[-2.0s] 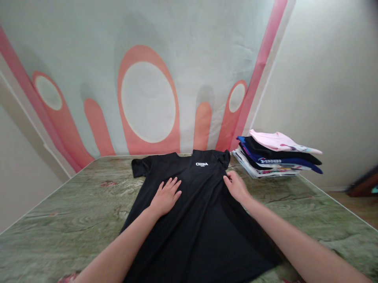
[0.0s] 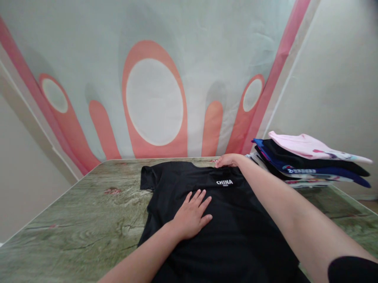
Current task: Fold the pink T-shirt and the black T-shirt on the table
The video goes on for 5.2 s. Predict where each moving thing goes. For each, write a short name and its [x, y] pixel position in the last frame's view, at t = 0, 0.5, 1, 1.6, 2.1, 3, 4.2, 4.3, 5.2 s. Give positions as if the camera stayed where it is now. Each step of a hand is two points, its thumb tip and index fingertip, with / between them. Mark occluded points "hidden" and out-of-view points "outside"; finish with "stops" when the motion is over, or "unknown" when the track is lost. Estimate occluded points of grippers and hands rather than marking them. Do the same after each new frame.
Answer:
black T-shirt with white CHINA lettering: [204, 218] [205, 217] [203, 214] [203, 212] [202, 213] [203, 209] [202, 203] [203, 204] [208, 218]
right hand: [215, 171]/[218, 172] [219, 165]/[221, 164] [204, 159]/[202, 158] [189, 151]/[187, 147] [210, 164]/[202, 159] [222, 173]/[218, 168] [217, 166]/[215, 162] [221, 169]/[218, 166] outside

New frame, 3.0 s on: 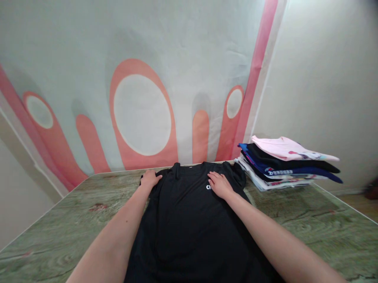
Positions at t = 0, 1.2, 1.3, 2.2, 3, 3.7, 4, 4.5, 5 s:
black T-shirt with white CHINA lettering: [195, 219] [193, 212] [193, 214] [195, 228] [191, 222] [194, 232] [195, 238] [195, 223] [196, 247]
left hand: [159, 174]/[156, 173] [178, 178]/[176, 170] [179, 194]/[178, 182] [159, 231]/[164, 212] [170, 193]/[167, 183] [161, 260]/[168, 233] [164, 263]/[170, 239] [201, 222]/[205, 206] outside
right hand: [211, 180]/[208, 175] [206, 173]/[205, 169] [210, 176]/[207, 172] outside [213, 191]/[216, 182] [235, 254]/[223, 231] [240, 254]/[228, 239] [213, 202]/[208, 193] [234, 266]/[220, 244]

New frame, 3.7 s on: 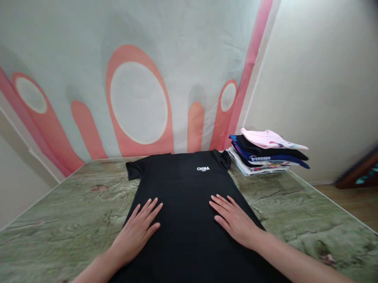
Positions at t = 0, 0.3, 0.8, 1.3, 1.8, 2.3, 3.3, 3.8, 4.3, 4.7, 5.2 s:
black T-shirt with white CHINA lettering: [185, 204] [185, 208] [186, 200] [186, 213] [185, 208] [185, 196] [184, 200] [184, 203] [185, 203] [184, 201] [185, 207]
left hand: [157, 225]/[163, 205] [160, 226]/[165, 209] [191, 197]/[195, 186] [184, 281]/[198, 251] [168, 180]/[165, 173] [168, 169]/[166, 162] [163, 267]/[177, 242] outside [169, 232]/[177, 225] [191, 229]/[194, 209] [162, 269]/[171, 240]
right hand: [217, 218]/[209, 203] [220, 217]/[212, 208] [203, 183]/[199, 177] [215, 226]/[206, 211] [208, 181]/[208, 173] unknown

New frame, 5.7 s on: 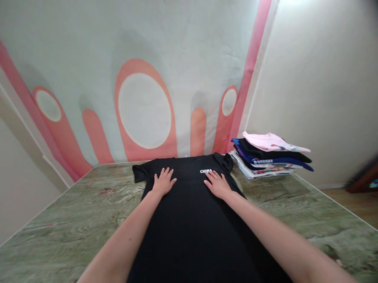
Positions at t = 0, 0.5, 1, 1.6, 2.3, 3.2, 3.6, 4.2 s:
black T-shirt with white CHINA lettering: [189, 207] [186, 206] [184, 206] [184, 206] [185, 205] [184, 205] [184, 205] [183, 202]
left hand: [175, 177]/[174, 169] [165, 177]/[164, 171] [131, 178]/[129, 180] [138, 178]/[136, 179] [135, 178]/[133, 180] [131, 181]/[130, 174] [139, 178]/[141, 176] [133, 166]/[133, 168]

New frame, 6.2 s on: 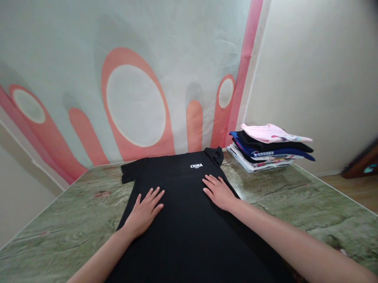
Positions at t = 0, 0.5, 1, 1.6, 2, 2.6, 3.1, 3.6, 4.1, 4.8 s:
black T-shirt with white CHINA lettering: [180, 202] [173, 203] [167, 202] [168, 200] [170, 199] [170, 199] [172, 200] [174, 200] [176, 203] [177, 202]
left hand: [160, 205]/[164, 191] [141, 211]/[146, 196] [185, 202]/[188, 187] [195, 207]/[197, 192] unknown
right hand: [206, 189]/[203, 180] [197, 195]/[194, 186] [210, 162]/[206, 160] [221, 164]/[224, 167] [222, 165]/[219, 162] [222, 165]/[218, 164] [215, 169]/[209, 167] [197, 179]/[195, 171] [197, 178]/[197, 168] [197, 191]/[196, 179]

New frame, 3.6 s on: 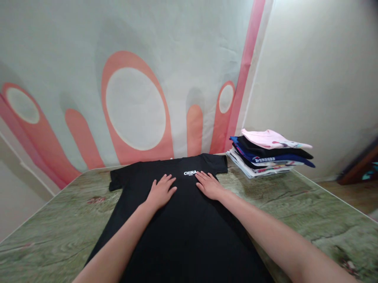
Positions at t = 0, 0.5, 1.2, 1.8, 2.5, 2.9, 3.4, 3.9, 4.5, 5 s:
left hand: [178, 190]/[178, 182] [183, 190]/[181, 180] [183, 204]/[183, 190] [172, 260]/[179, 233] [158, 191]/[157, 181] [161, 191]/[160, 180] [159, 209]/[162, 195] outside/[166, 250] [175, 211]/[176, 194] [182, 203]/[182, 190]
right hand: [197, 185]/[195, 176] [197, 184]/[197, 174] [198, 198]/[197, 185] [223, 243]/[212, 221] [201, 188]/[204, 177] [208, 187]/[210, 177] [208, 201]/[207, 187] [229, 259]/[216, 231] [208, 210]/[202, 199] [200, 190]/[200, 180]

